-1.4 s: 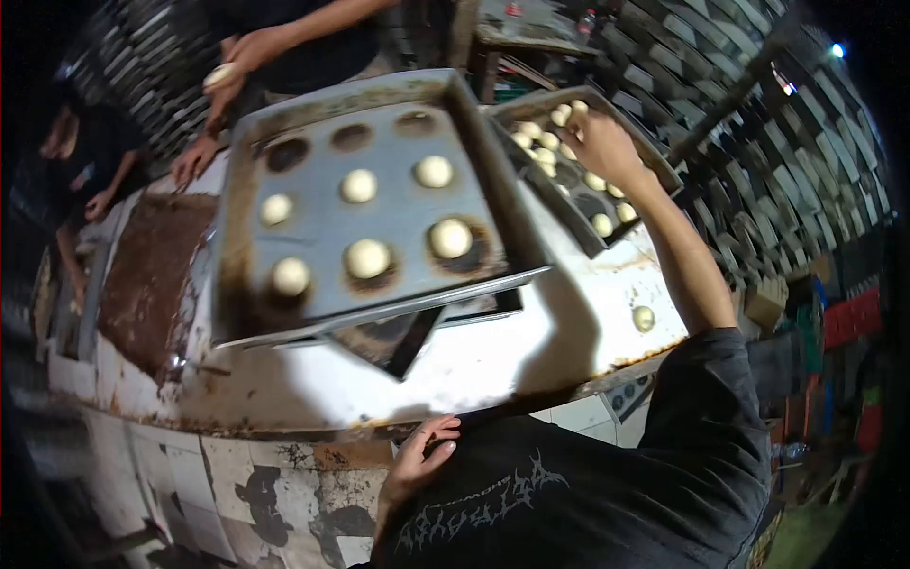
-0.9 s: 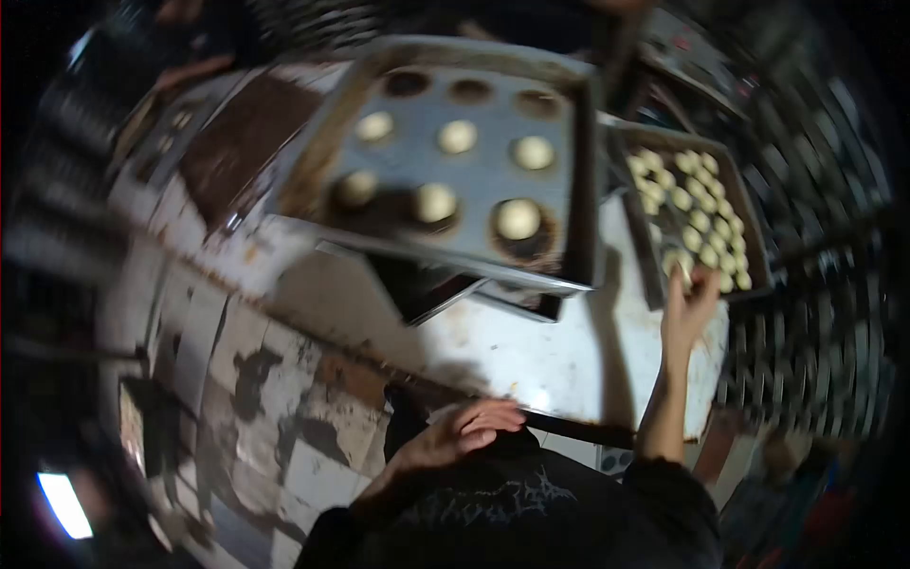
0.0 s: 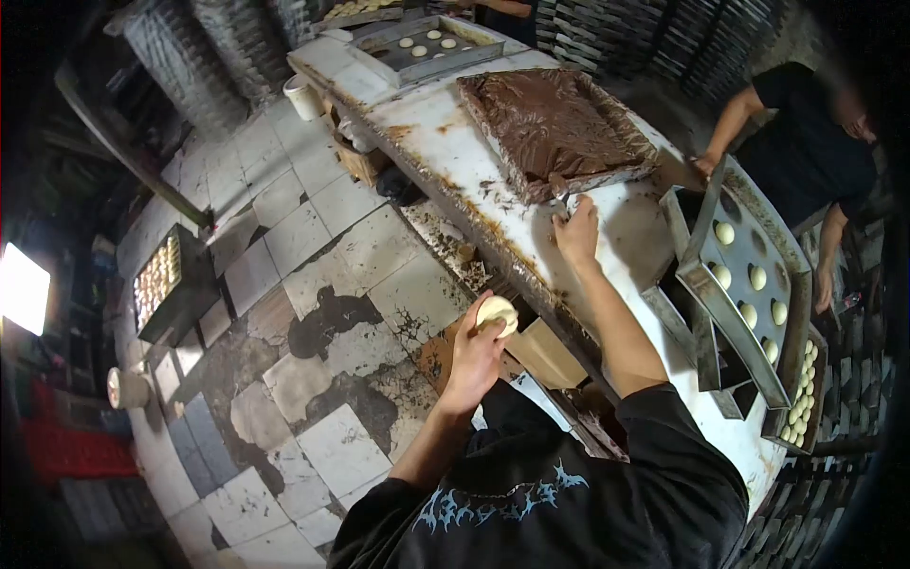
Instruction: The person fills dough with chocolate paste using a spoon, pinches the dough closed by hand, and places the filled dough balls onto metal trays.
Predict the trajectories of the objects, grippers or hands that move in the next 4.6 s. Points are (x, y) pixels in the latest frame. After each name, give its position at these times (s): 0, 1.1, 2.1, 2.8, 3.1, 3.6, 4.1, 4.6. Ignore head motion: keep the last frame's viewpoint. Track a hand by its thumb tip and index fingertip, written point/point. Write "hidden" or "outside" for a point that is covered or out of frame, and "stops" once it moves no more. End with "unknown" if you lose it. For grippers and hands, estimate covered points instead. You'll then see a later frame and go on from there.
pale dough ball: (496, 316) (460, 191) (704, 441) (776, 405) (802, 388) (838, 359) (783, 267) (783, 267)
metal spoon: (563, 208) (573, 189) (585, 218) (585, 218) (585, 218) (585, 218) (585, 218) hidden
left hand: (501, 317)/(496, 292) (451, 195)/(437, 155) (724, 455)/(730, 433) (729, 440)/(734, 436) (709, 414)/(714, 407) (681, 381)/(693, 371) (660, 363)/(662, 342) (716, 431)/(721, 418)
right hand: (564, 209)/(579, 196) (578, 217)/(577, 196) (730, 454)/(732, 448) (727, 469)/(729, 472) (743, 429)/(740, 432) (845, 356)/(844, 341) (835, 278)/(833, 287) (806, 336)/(803, 339)

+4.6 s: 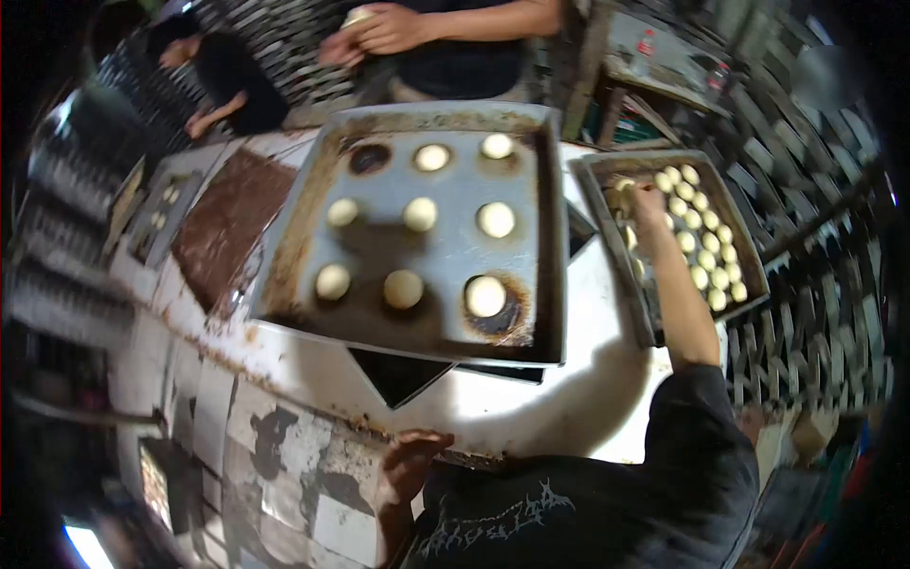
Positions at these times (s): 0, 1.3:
pale dough ball: (624, 188) (210, 346)
left hand: (417, 454)/(426, 433) (212, 358)/(207, 339)
right hand: (630, 181)/(631, 187) (191, 291)/(195, 289)

